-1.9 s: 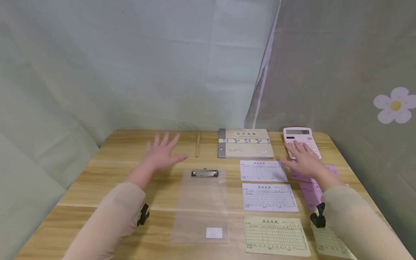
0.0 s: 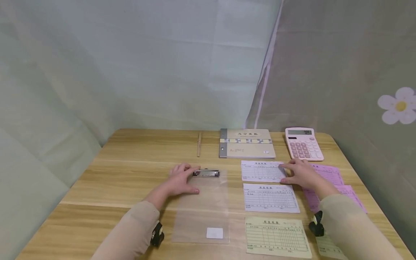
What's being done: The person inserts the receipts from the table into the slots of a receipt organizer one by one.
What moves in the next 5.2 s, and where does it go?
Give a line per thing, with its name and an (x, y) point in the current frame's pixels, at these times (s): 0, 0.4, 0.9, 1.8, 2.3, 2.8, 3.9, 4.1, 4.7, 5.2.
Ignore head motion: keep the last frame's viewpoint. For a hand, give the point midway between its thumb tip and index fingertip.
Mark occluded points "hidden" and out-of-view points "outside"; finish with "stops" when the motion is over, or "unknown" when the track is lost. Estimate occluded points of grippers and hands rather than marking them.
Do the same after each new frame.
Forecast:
white paper receipt: (265, 172) (265, 172) (264, 172) (263, 171) (262, 172) (262, 169) (259, 171) (255, 170) (252, 168) (246, 166)
right hand: (273, 174) (274, 175) (274, 174) (273, 174) (272, 172) (272, 170) (268, 162) (265, 162) (263, 159) (259, 158)

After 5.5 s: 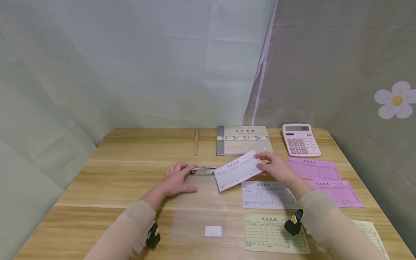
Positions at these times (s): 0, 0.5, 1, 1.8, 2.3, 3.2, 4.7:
white paper receipt: (237, 171) (229, 182) (220, 190) (210, 193) (208, 194) (206, 195) (203, 182)
left hand: (190, 178) (190, 178) (190, 178) (195, 170) (201, 171) stops
right hand: (249, 161) (239, 170) (230, 176) (222, 182) (219, 183) (215, 183) (213, 180)

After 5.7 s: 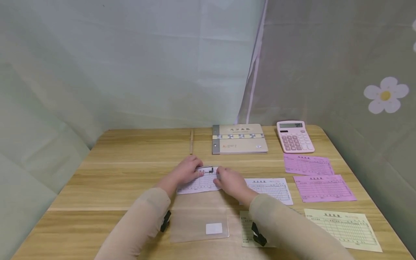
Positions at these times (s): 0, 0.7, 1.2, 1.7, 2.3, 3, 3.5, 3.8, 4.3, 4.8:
white paper receipt: (268, 189) (268, 189) (268, 189) (264, 189) (260, 188) (257, 185) (254, 183) (251, 178) (244, 174) (229, 186)
right hand: (209, 178) (236, 179) (260, 182) (272, 185) (271, 184) (268, 178) (266, 173) (264, 167) (257, 162) (240, 173)

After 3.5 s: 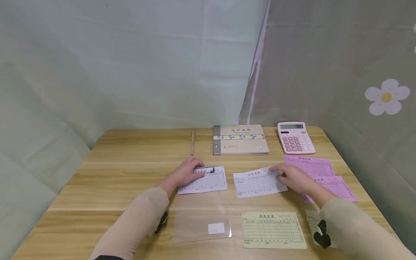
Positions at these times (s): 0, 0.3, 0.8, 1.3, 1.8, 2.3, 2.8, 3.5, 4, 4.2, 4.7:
white paper receipt: (259, 183) (257, 177) (251, 172) (235, 184) (215, 196) (204, 194) (204, 192) (204, 191) (202, 189) (201, 187) (201, 184)
right hand: (267, 174) (265, 168) (259, 163) (242, 173) (221, 183) (212, 183) (212, 184) (208, 185) (208, 183) (208, 181) (207, 179)

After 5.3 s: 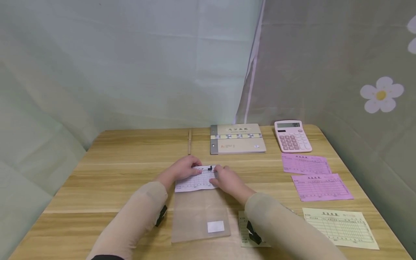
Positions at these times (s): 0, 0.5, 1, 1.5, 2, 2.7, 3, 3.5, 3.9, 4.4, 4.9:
yellow paper receipt: (244, 233) (244, 233) (244, 233) (244, 233) (244, 233) (244, 233) (270, 229) (268, 221) (267, 219) (266, 211) (264, 207)
right hand: (206, 177) (206, 178) (205, 177) (210, 180) (239, 182) (261, 201) (266, 212) (267, 210) (270, 211) (271, 204) (271, 203)

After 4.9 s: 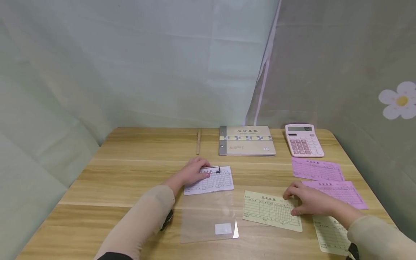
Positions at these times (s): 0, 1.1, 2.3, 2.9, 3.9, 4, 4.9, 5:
yellow paper receipt: (272, 211) (270, 208) (267, 185) (267, 166) (236, 182) (233, 183) (217, 192) (216, 193)
right hand: (280, 207) (277, 205) (275, 177) (274, 158) (242, 169) (240, 172) (225, 180) (224, 181)

